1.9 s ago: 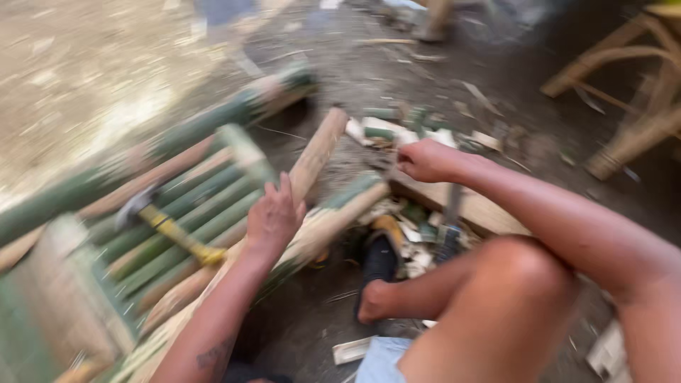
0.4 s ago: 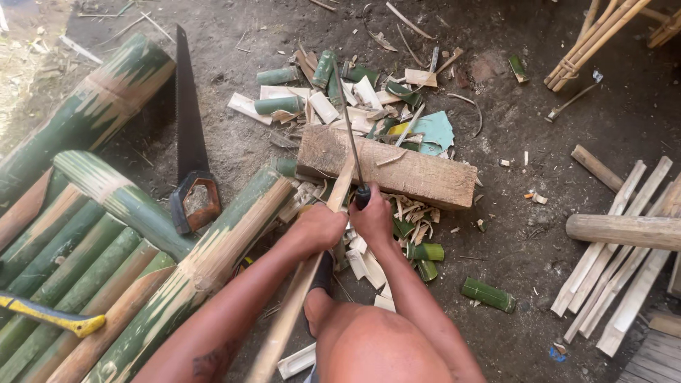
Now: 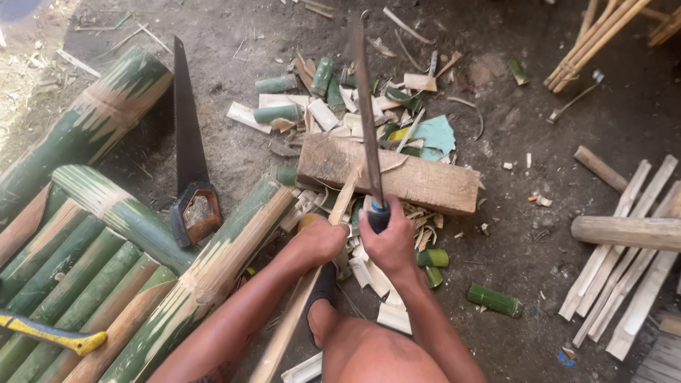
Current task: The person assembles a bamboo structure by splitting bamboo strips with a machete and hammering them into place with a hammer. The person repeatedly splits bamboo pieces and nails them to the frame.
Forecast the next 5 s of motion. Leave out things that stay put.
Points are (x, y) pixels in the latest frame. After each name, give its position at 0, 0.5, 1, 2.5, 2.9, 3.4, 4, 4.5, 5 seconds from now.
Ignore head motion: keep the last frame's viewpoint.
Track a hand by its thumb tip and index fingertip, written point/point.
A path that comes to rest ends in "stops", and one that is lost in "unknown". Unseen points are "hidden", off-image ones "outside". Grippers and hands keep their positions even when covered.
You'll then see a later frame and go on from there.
tan bamboo strip: (308, 277) (311, 279) (307, 284) (319, 284) (319, 283) (281, 282) (191, 220) (137, 237) outside
machete: (368, 128) (386, 142) (389, 142) (400, 148) (398, 144) (388, 167) (369, 187) (376, 188) (170, 180)
left hand: (339, 239)/(336, 239) (347, 242)/(334, 242) (342, 242)/(319, 238) (342, 267)/(322, 257) (341, 267)/(322, 258) (322, 257)/(305, 242) (270, 205)/(269, 205) (257, 202)/(246, 188) outside
right hand: (363, 216)/(376, 211) (375, 221)/(383, 215) (376, 224)/(384, 217) (369, 225)/(377, 218) (370, 225)/(377, 217) (373, 227)/(380, 217) (372, 206)/(374, 225) (378, 204)/(381, 217) (218, 186)/(217, 163)

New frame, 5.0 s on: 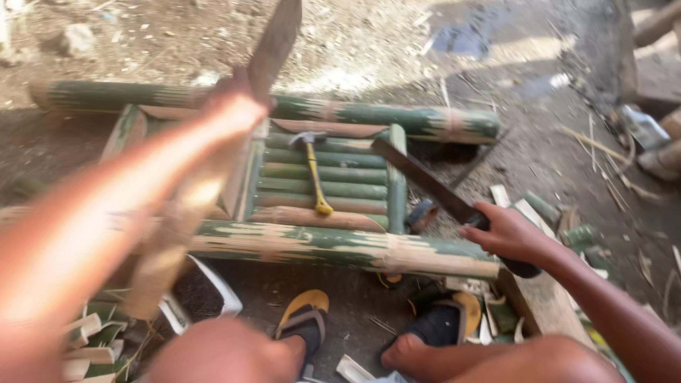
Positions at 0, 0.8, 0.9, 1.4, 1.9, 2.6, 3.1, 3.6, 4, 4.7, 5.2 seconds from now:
tan bamboo strip: (213, 170) (268, 236) (269, 238) (270, 242) (271, 242) (273, 235) (278, 218) (280, 222) (281, 218) (295, 206) (452, 236)
machete: (447, 200) (342, 210) (341, 212) (341, 213) (346, 217) (339, 231) (307, 222) (304, 224) (369, 228) (533, 264) (588, 324)
left hand: (274, 102)/(241, 74) (285, 174)/(261, 156) (287, 175)/(263, 158) (288, 182)/(267, 165) (290, 178)/(270, 170) (290, 174)/(269, 164) (289, 173)/(269, 162) (289, 172)/(270, 161) (290, 170)/(269, 159) (285, 195)/(302, 181) (430, 246)/(430, 234)
right hand: (464, 232)/(472, 218) (344, 239)/(353, 241) (344, 240)/(353, 242) (343, 241)/(352, 245) (352, 251)/(362, 253) (364, 241)/(373, 235) (323, 224)/(332, 220) (319, 225)/(330, 218) (407, 235)/(414, 228) (564, 323)/(572, 303) (526, 373)/(532, 373)

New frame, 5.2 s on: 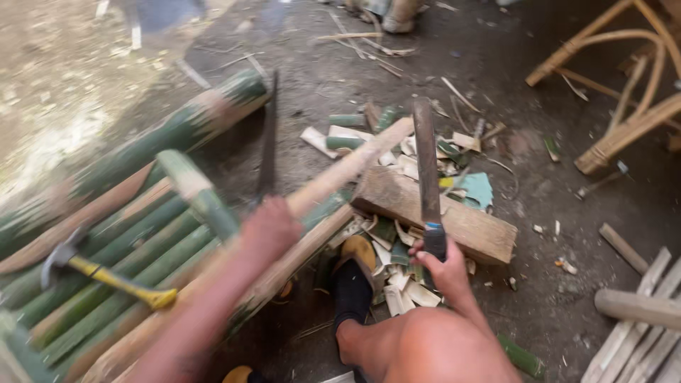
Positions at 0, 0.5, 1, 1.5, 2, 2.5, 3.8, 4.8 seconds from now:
tan bamboo strip: (298, 202) (384, 225) (383, 234) (388, 228) (408, 220) (395, 216) (358, 247) (364, 181)
machete: (429, 181) (412, 186) (412, 191) (403, 192) (423, 185) (407, 179) (419, 199) (408, 194)
left hand: (289, 226)/(281, 217) (359, 258)/(353, 251) (359, 263)/(353, 254) (363, 266)/(356, 254) (373, 269)/(370, 263) (361, 278)/(354, 278) (354, 269)/(337, 261) (347, 181)/(343, 179)
right hand: (422, 250)/(426, 245) (403, 246)/(409, 245) (403, 252)/(411, 249) (398, 253)/(408, 250) (404, 246)/(415, 241) (404, 236)/(416, 229) (406, 252)/(414, 249) (420, 248)/(431, 236)

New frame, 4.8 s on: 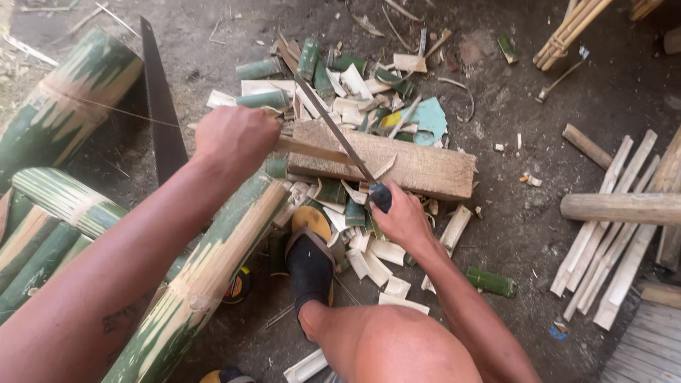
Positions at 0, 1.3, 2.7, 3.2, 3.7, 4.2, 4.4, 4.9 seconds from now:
tan bamboo strip: (285, 144) (281, 140) (267, 138) (266, 140) (271, 158) (285, 209) (289, 200) (153, 224)
machete: (345, 145) (379, 117) (330, 134) (333, 139) (362, 155) (340, 169) (369, 181) (342, 142)
left hand: (263, 149)/(259, 146) (263, 140)/(258, 140) (249, 148)/(239, 139) (245, 151)/(236, 139) (254, 182)/(239, 173) (279, 230)/(266, 234) (284, 225)/(269, 231) (111, 275)/(96, 285)
right hand: (370, 204)/(380, 186) (373, 199)/(383, 188) (360, 196)/(368, 181) (360, 201)/(369, 186) (361, 209)/(370, 201) (354, 219)/(360, 220) (371, 217)/(374, 219) (215, 189)/(209, 164)

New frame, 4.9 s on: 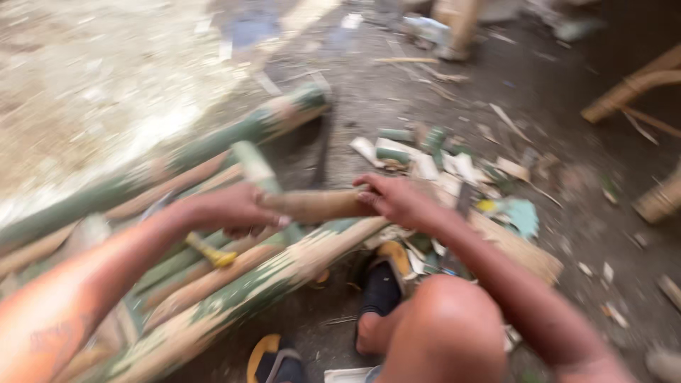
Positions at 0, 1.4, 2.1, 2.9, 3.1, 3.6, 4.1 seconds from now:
tan bamboo strip: (317, 204) (136, 265) (134, 260) (118, 261) (117, 267) (264, 199) (394, 206)
machete: (464, 200) hidden hidden hidden hidden hidden (452, 241)
left hand: (282, 224)/(263, 228) (147, 250)/(110, 238) (144, 247)/(106, 235) (126, 260)/(114, 260) (116, 264)/(110, 259) (250, 217)/(260, 210) (381, 197)/(373, 205)
right hand: (364, 198)/(364, 182) (227, 254)/(211, 234) (227, 254)/(213, 235) (224, 252)/(212, 233) (225, 253)/(212, 233) (280, 161)/(283, 167) (438, 257)/(463, 251)

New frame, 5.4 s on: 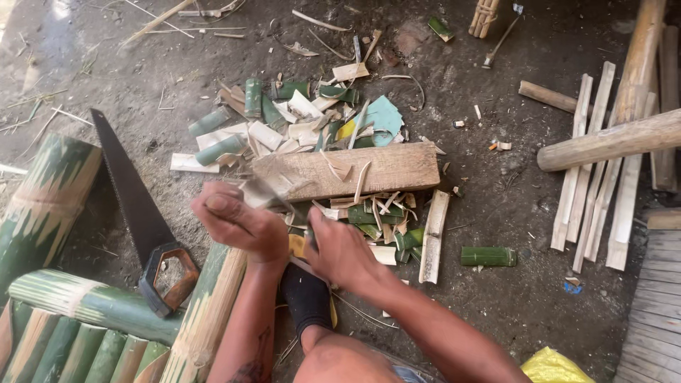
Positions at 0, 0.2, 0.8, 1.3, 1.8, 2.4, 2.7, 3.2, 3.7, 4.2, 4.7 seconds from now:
tan bamboo strip: (257, 194) (255, 191) (260, 182) (257, 176) (256, 200) (263, 198) (277, 176) (296, 172) (298, 176) (290, 164) (283, 200)
machete: (287, 207) (283, 181) (298, 194) (311, 175) (275, 174) (287, 188) (300, 168) (313, 186) (321, 181) (331, 201) (338, 191)
left hand: (212, 196)/(233, 199) (208, 193)/(228, 198) (213, 181)/(235, 187) (203, 169)/(227, 178) (209, 206)/(234, 214) (206, 206)/(231, 214) (258, 175)/(275, 188) (266, 166)/(282, 175) (310, 163)/(291, 157) (274, 137)/(256, 138) (289, 205)/(290, 186)
right hand: (312, 236)/(317, 217) (312, 236)/(321, 218) (317, 231)/(325, 215) (326, 225)/(336, 205) (307, 234)/(314, 215) (315, 237)/(319, 222) (325, 227)/(333, 208) (335, 243)/(344, 227) (345, 246)/(354, 231) (342, 238)/(348, 230) (351, 252)/(359, 236)

